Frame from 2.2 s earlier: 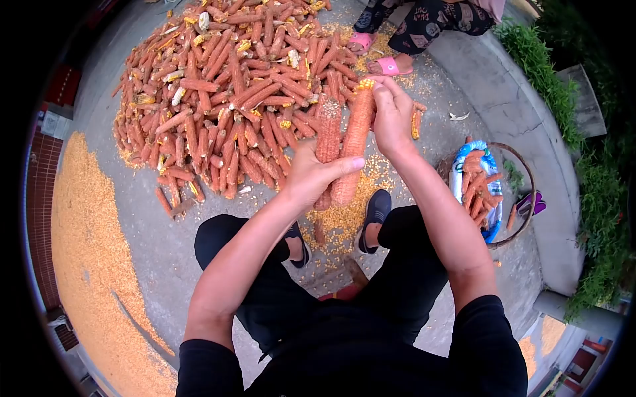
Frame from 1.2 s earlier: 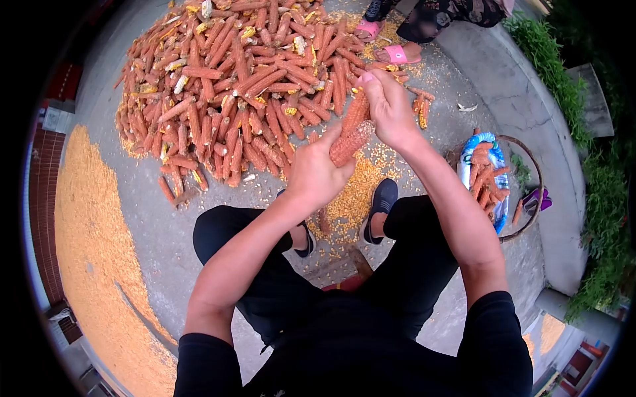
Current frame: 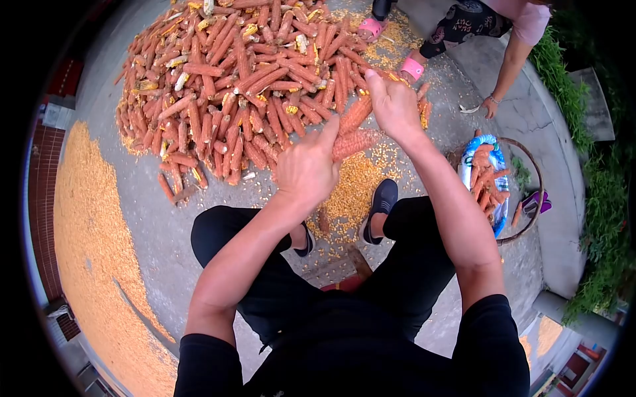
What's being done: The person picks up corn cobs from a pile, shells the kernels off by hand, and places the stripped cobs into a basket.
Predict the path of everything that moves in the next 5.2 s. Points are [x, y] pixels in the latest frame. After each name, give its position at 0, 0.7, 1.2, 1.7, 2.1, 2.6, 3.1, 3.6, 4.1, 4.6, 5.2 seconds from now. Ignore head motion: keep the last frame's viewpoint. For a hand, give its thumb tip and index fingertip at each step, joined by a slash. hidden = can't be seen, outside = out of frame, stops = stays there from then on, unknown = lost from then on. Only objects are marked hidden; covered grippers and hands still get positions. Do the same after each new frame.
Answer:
pair of red corn cobs: [353, 127] [332, 140] [352, 130] [347, 130] [342, 132] [336, 137] [347, 134] [306, 114] [356, 103] [507, 192] [485, 170]
left hand: [336, 160]/[332, 119] [348, 164]/[360, 134] [366, 163]/[356, 133] [362, 160]/[351, 147] [358, 158]/[353, 140] [348, 153]/[365, 133] [364, 165]/[353, 145] [316, 109]/[323, 86] [279, 85]/[294, 67] [231, 87]/[245, 72] [212, 104]/[215, 104]
right hand: [368, 70]/[379, 98] [385, 70]/[369, 91] [369, 73]/[381, 91] [382, 72]/[379, 95] [372, 71]/[368, 95] [371, 75]/[362, 86] [364, 81]/[375, 89] [342, 105]/[331, 97] [388, 120]/[374, 109] [513, 196]/[509, 200] [484, 164]/[487, 158]

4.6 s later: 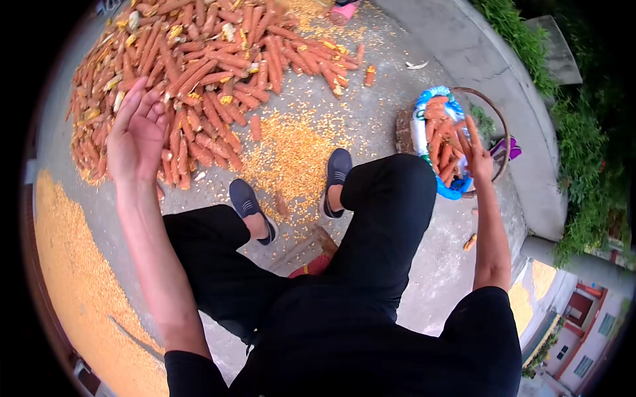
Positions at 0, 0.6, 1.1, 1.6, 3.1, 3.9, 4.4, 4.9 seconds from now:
pair of red corn cobs: [468, 141] [438, 120] hidden hidden hidden hidden hidden hidden
corn cob with husk strip: hidden hidden hidden hidden [238, 47] [234, 80] [220, 80] [222, 81]
short corn cob with kernel rows: hidden hidden hidden hidden [261, 63] [263, 74] [251, 71] [250, 75]
bare red corn cob: hidden hidden hidden hidden [289, 57] [298, 57] [281, 74] [281, 80]
left hand: [136, 97]/[150, 78] [139, 116]/[144, 115] [181, 166]/[173, 171] [206, 144]/[201, 153] [272, 92]/[257, 63] [248, 89]/[270, 86] [257, 92]/[259, 90] [267, 104]/[264, 98]
right hand: [475, 144]/[472, 149] [435, 113]/[437, 107] [342, 134]/[336, 124] [328, 145]/[319, 130] [260, 59]/[260, 54] [279, 60]/[269, 52] [252, 73]/[257, 64] [258, 73]/[254, 68]

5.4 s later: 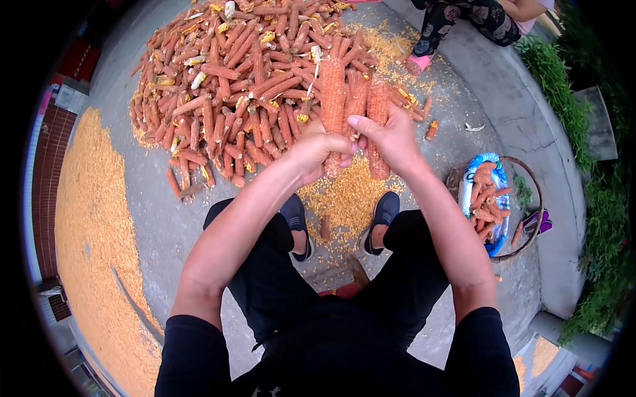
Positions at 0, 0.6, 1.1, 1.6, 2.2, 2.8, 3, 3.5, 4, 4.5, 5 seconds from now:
corn cob with husk strip: [333, 109] [333, 117] [340, 111] [352, 103] [351, 103] [342, 103] [326, 92] [328, 79] [321, 88] [332, 96] [345, 120]
short corn cob with kernel rows: [356, 107] [365, 112] [368, 107] [369, 113] [370, 118] [374, 114] [368, 118] [349, 137] [357, 104] [385, 110] [389, 123]
bare red corn cob: [378, 127] [393, 127] [390, 127] [385, 131] [391, 132] [396, 129] [392, 130] [375, 139] [377, 124] [404, 112] [401, 127]
left hand: [358, 147]/[363, 133] [354, 128]/[365, 131] [366, 137]/[367, 128] [366, 145]/[364, 116] [365, 130]/[361, 115] [354, 114]/[357, 116] [339, 101]/[342, 107] [343, 100]/[342, 98] [322, 88]/[335, 90] [340, 112]/[336, 84] [347, 100]/[352, 104]
right hand: [358, 117]/[358, 113] [375, 108]/[369, 108] [376, 110]/[370, 111] [370, 114]/[365, 113] [372, 112]/[370, 110] [381, 104]/[376, 105] [373, 114]/[369, 112] [351, 138]/[345, 131] [366, 132]/[374, 105] [381, 116]/[390, 95] [402, 99]/[376, 95]

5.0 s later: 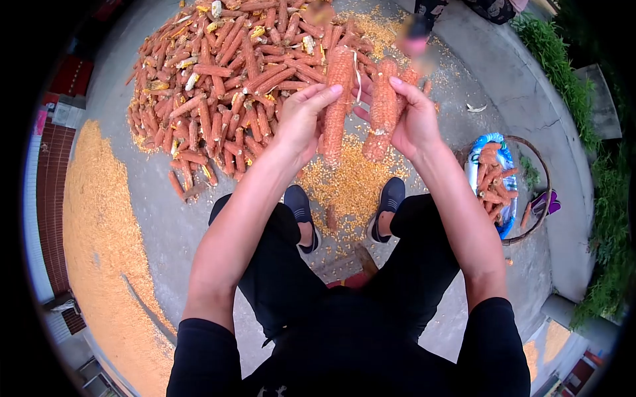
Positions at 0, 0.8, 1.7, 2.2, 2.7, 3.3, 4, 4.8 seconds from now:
corn cob with husk strip: [337, 104] [440, 110] [519, 200] hidden hidden hidden hidden hidden
short corn cob with kernel rows: [383, 104] [423, 95] hidden hidden hidden hidden hidden hidden
bare red corn cob: [396, 107] [454, 109] hidden hidden hidden hidden hidden hidden
left hand: [337, 83]/[343, 88] [376, 124]/[374, 118] [343, 140]/[343, 129] [338, 141]/[339, 128] [300, 136]/[298, 120] [239, 132]/[230, 139] [278, 128]/[262, 133] [334, 114]/[302, 61]
right hand: [394, 78]/[368, 76] [456, 80]/[421, 77] [525, 194]/[520, 195] [520, 198]/[525, 200] [511, 226]/[516, 223] [434, 146]/[429, 120] [414, 139]/[407, 126] [318, 94]/[326, 94]

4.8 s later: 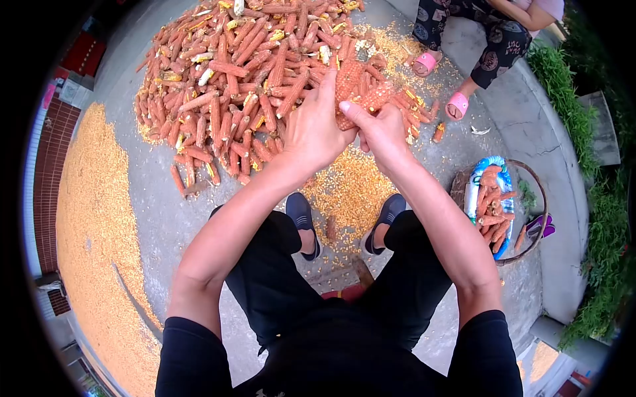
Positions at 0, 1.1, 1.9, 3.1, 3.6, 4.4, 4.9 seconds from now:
corn cob with kernels at tip: [348, 87] [374, 88] [386, 93] [347, 79] [329, 75] stops
corn cob with yellow kernel patch: [372, 101] [386, 105] [402, 105] [390, 87] [358, 122] [353, 113] [348, 113]
left hand: [356, 127]/[330, 72] [392, 128]/[377, 100] [404, 144]/[396, 137] [370, 106]/[377, 89] [349, 84]/[357, 82] [334, 72]/[352, 76] [328, 69]/[350, 78]
right hand: [344, 106]/[349, 107] [386, 88]/[379, 93] [412, 88]/[389, 97] [384, 106]/[392, 103] [368, 118]/[368, 124] [370, 119]/[374, 127] [364, 130]/[369, 129]

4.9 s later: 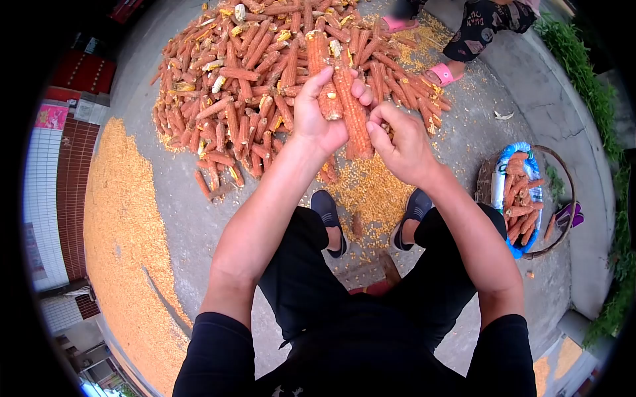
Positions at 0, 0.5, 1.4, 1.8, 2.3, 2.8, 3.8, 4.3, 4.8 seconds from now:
corn cob with kernels at tip: [323, 75] [344, 71] [391, 83] [402, 103] [401, 108] [399, 108] [398, 110] [395, 115] [395, 109]
corn cob with yellow kernel patch: [353, 111] [366, 124] [384, 145] [394, 152] hidden hidden [368, 169] [372, 172] hidden
left hand: [326, 68]/[351, 74] [346, 70]/[378, 75] [396, 109]/[405, 123] [408, 140]/[407, 135] [398, 137]/[389, 121] [391, 139]/[388, 129] [397, 152]/[404, 143] [403, 160]/[408, 134] [390, 145]/[390, 130]
right hand: [371, 128]/[377, 125] [370, 122]/[376, 114] [418, 80]/[413, 83] [423, 76]/[425, 88] [427, 79]/[425, 97] [429, 86]/[421, 96] [431, 85]/[422, 83] [407, 91]/[418, 100] [423, 86]/[413, 94]

